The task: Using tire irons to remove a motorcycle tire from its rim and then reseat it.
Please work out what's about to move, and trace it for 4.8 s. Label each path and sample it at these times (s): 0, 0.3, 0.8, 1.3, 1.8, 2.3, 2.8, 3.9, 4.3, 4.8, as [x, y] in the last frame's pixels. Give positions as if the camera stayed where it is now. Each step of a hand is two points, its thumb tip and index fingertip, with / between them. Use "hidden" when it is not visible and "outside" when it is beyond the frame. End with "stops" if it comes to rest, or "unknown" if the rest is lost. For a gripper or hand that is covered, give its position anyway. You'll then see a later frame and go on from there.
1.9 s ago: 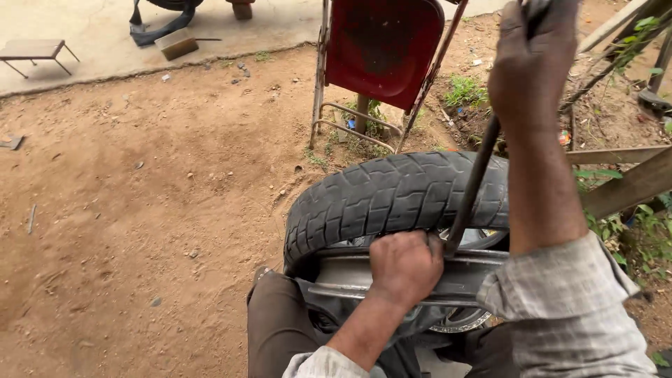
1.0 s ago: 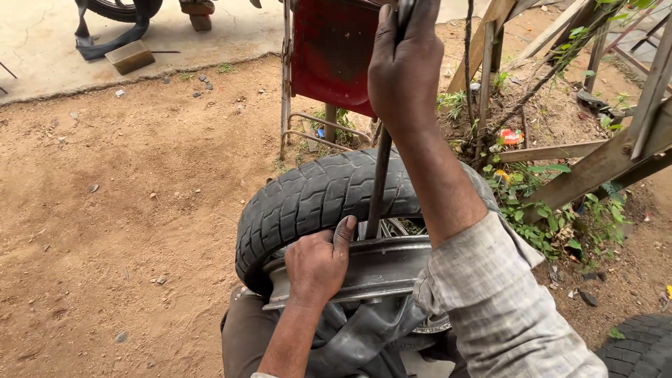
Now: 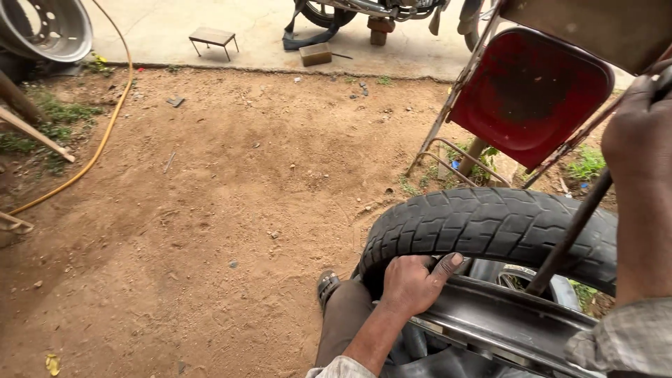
black motorcycle tire: [488, 231] [488, 231] [517, 242] [527, 241] [525, 233] [517, 240] [550, 243] [553, 235] [552, 229] [528, 230]
silver alloy wheel rim: [494, 328] [493, 319] [505, 326] [503, 330] [499, 328] [484, 326] [530, 335] [536, 319] [529, 310] [506, 309]
steel tire iron: [596, 194] [602, 191] [557, 217] [550, 210] [541, 206] [553, 215] outside [534, 335] [598, 376] outside
left hand: [464, 262]/[431, 286] [455, 252]/[427, 286] [471, 256]/[441, 287] [470, 266]/[445, 298] [487, 292]/[437, 305] [470, 267]/[438, 291] [493, 257]/[457, 276] [469, 239]/[439, 263] [466, 234]/[441, 259] [467, 237]/[444, 258]
right hand: [645, 82]/[642, 79] [656, 84]/[657, 82] [598, 123]/[617, 125] [569, 115]/[584, 109] [555, 115]/[570, 109] [565, 122]/[579, 124] outside [516, 305]/[507, 305] [557, 342]/[554, 361] outside

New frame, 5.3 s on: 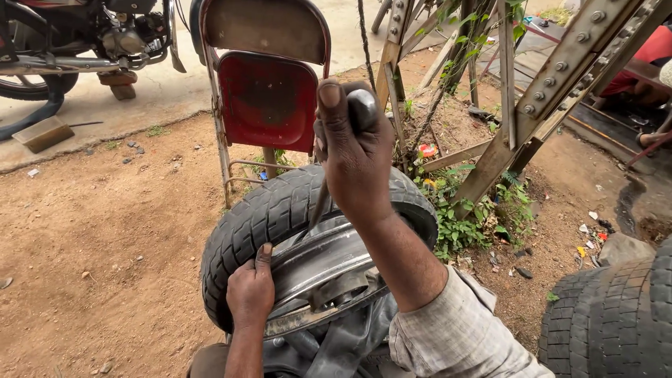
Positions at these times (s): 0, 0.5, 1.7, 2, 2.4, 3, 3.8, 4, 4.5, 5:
black motorcycle tire: [304, 208] [308, 206] [314, 196] [314, 190] [318, 193] [333, 193] stops
silver alloy wheel rim: [326, 278] [317, 285] [324, 271] [327, 263] [330, 261] [345, 266] [347, 264] [347, 264] [348, 263] [345, 269]
steel tire iron: [331, 178] [298, 178] [338, 158] [392, 149] [390, 284] [327, 314] [362, 345] [355, 344] [339, 292] [326, 284]
left hand: [267, 247]/[267, 282] [265, 254]/[268, 289] [307, 215]/[256, 175] [313, 215]/[261, 172] [318, 210]/[265, 172] [323, 218]/[276, 173] [319, 208]/[273, 172] [324, 210]/[276, 171] [324, 210]/[279, 170] [322, 213]/[276, 175]
right hand: [333, 99]/[324, 114] [253, 110]/[257, 110] [320, 121]/[315, 121] [467, 117]/[420, 90] [390, 250]/[384, 252] [310, 315]/[314, 315] [343, 346]/[349, 352] [335, 339]/[340, 353] [321, 284]/[315, 274] [306, 285]/[310, 277]

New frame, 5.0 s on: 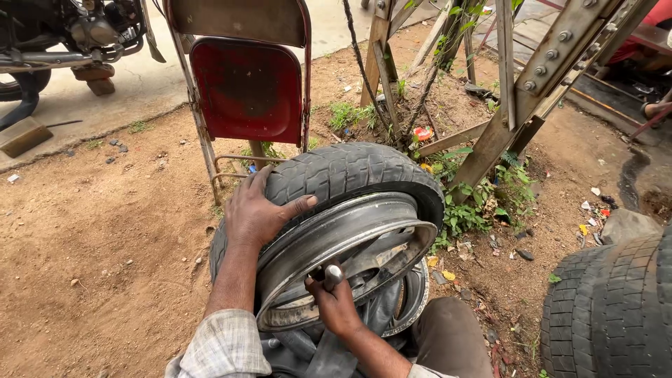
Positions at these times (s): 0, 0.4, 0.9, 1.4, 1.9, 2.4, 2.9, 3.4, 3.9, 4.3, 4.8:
black motorcycle tire: [331, 184] [333, 183] [331, 183] [324, 190] [316, 191] [330, 184] [327, 185] [324, 186] [321, 180] [327, 177] [320, 185]
left hand: [319, 207]/[268, 167] [319, 206]/[268, 168] [318, 209]/[266, 169] [317, 215]/[263, 172] [312, 210]/[259, 172] [314, 209]/[262, 171] [318, 213]/[265, 169] [317, 214]/[262, 171] [314, 205]/[262, 166] [309, 197]/[258, 165] [268, 283]/[252, 271]
right hand: [308, 280]/[312, 271] [308, 278]/[312, 269] [300, 279]/[296, 270] [304, 280]/[303, 272] [310, 282]/[311, 275] [303, 282]/[302, 274] [303, 282]/[302, 276] [308, 282]/[306, 274] [307, 280]/[305, 276] [295, 271]/[295, 268] [299, 267]/[297, 259]

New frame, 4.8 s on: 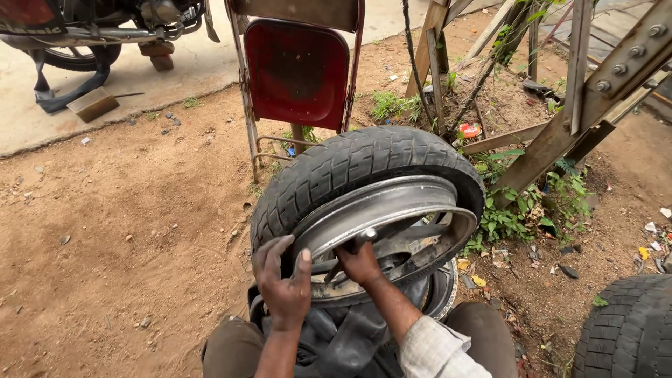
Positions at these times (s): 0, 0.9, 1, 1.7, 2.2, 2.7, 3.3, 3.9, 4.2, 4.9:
black motorcycle tire: [362, 168] [357, 182] [354, 174] [369, 171] [367, 142] [354, 177] [350, 183] [365, 193] [368, 198] [370, 195]
silver alloy wheel rim: [380, 239] [381, 256] [377, 253] [379, 244] [373, 230] [378, 247] [371, 268] [388, 279] [395, 282] [408, 283]
steel tire iron: [352, 249] [379, 266] [426, 288] [419, 260] [427, 242] [404, 279] [423, 308] [395, 286] [390, 288] [384, 274]
left hand: [305, 250]/[292, 237] [315, 267]/[319, 276] [313, 267]/[309, 271] [310, 259]/[311, 254] [306, 247]/[306, 259] [316, 250]/[318, 249] [323, 245]/[325, 243] [332, 257]/[339, 258] [334, 266]/[337, 260] [309, 242]/[300, 253]
right hand: [333, 243]/[332, 236] [365, 261]/[362, 255] [409, 268]/[406, 257] [437, 230]/[428, 234] [431, 226]/[424, 230] [417, 240]/[402, 244] [424, 277]/[414, 292] [398, 252]/[387, 262] [380, 253]/[380, 256] [372, 234]/[373, 239]

